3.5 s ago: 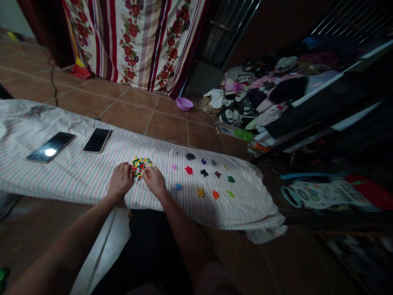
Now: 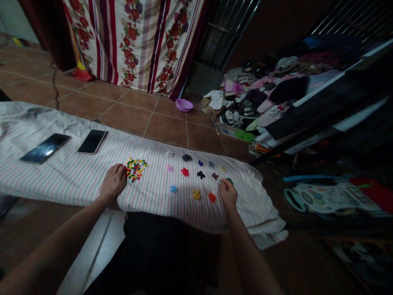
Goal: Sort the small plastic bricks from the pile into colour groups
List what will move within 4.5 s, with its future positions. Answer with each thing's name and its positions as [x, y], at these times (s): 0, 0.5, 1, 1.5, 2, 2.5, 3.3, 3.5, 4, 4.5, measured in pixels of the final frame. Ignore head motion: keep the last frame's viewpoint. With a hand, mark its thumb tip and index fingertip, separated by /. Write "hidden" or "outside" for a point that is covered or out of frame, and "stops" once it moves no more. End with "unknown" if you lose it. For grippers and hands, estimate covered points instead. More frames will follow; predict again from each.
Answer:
small dark green brick: hidden hidden hidden hidden [132, 171] [137, 173] [182, 177] [202, 179] [218, 182] [232, 185]
right hand: [222, 184]/[221, 180] [174, 180]/[169, 177] [138, 178]/[133, 176] [134, 176]/[133, 175] [135, 174]/[133, 174] [137, 175]/[137, 175] [184, 181]/[180, 177] [203, 183]/[200, 180] unknown

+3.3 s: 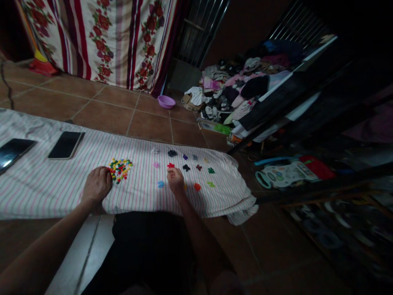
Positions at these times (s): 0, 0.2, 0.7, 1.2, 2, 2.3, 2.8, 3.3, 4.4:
small dark green brick: [169, 171] [187, 171] [202, 173] [214, 174] hidden hidden hidden hidden hidden
right hand: [171, 175]/[167, 172] [188, 175]/[186, 172] unknown

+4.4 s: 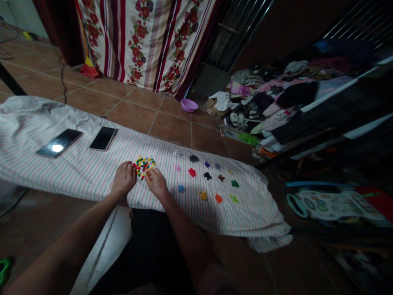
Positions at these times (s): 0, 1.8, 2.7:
small lime green brick: [146, 172] [235, 202] [235, 199]
right hand: [146, 175]/[144, 173] [236, 205]/[234, 201] [232, 198]/[232, 195]

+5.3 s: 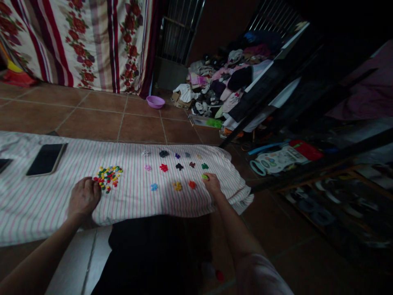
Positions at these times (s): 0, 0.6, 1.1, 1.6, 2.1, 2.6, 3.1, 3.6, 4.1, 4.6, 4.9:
small orange brick: hidden hidden hidden hidden [115, 180] [120, 178] [139, 174] [176, 175] [192, 183] [192, 183] hidden
right hand: [204, 180]/[203, 175] [203, 177]/[200, 173] [166, 174]/[162, 173] [124, 184]/[118, 183] [119, 182]/[113, 182] [120, 181]/[118, 181] [141, 178]/[137, 177] [178, 179]/[175, 176] [194, 183]/[192, 183] [195, 183]/[191, 182] [192, 180]/[189, 178]

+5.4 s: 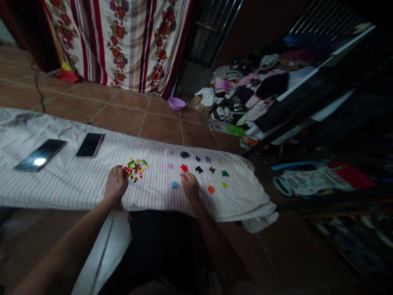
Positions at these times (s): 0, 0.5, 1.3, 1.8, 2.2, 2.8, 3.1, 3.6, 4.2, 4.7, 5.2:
small red brick: hidden [141, 176] [142, 173] [163, 169] [186, 169] [186, 170] hidden hidden hidden hidden hidden
right hand: [184, 177]/[180, 176] [150, 174]/[145, 172] [143, 177]/[139, 176] [164, 172]/[160, 171] [186, 172]/[185, 169] [189, 173]/[186, 170] [185, 172]/[182, 169] [147, 180]/[142, 179] [139, 180]/[134, 178] [135, 177]/[135, 177] [143, 179]/[139, 176]

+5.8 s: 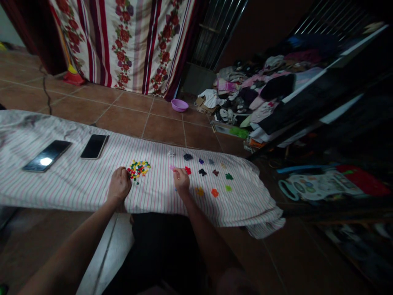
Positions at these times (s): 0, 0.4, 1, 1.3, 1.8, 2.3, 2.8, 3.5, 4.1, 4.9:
small red brick: [174, 170] [188, 169] [189, 169] [189, 169] hidden hidden hidden hidden hidden hidden
small lime green brick: hidden hidden hidden hidden hidden [150, 167] [152, 167] [167, 169] [209, 177] [230, 190]
right hand: [176, 173]/[172, 171] [191, 168]/[187, 167] [191, 169]/[187, 167] [192, 168]/[187, 165] [159, 169]/[154, 168] [150, 168]/[150, 166] [153, 169]/[151, 168] [168, 170]/[165, 169] [209, 179]/[207, 175] [231, 193]/[228, 188]

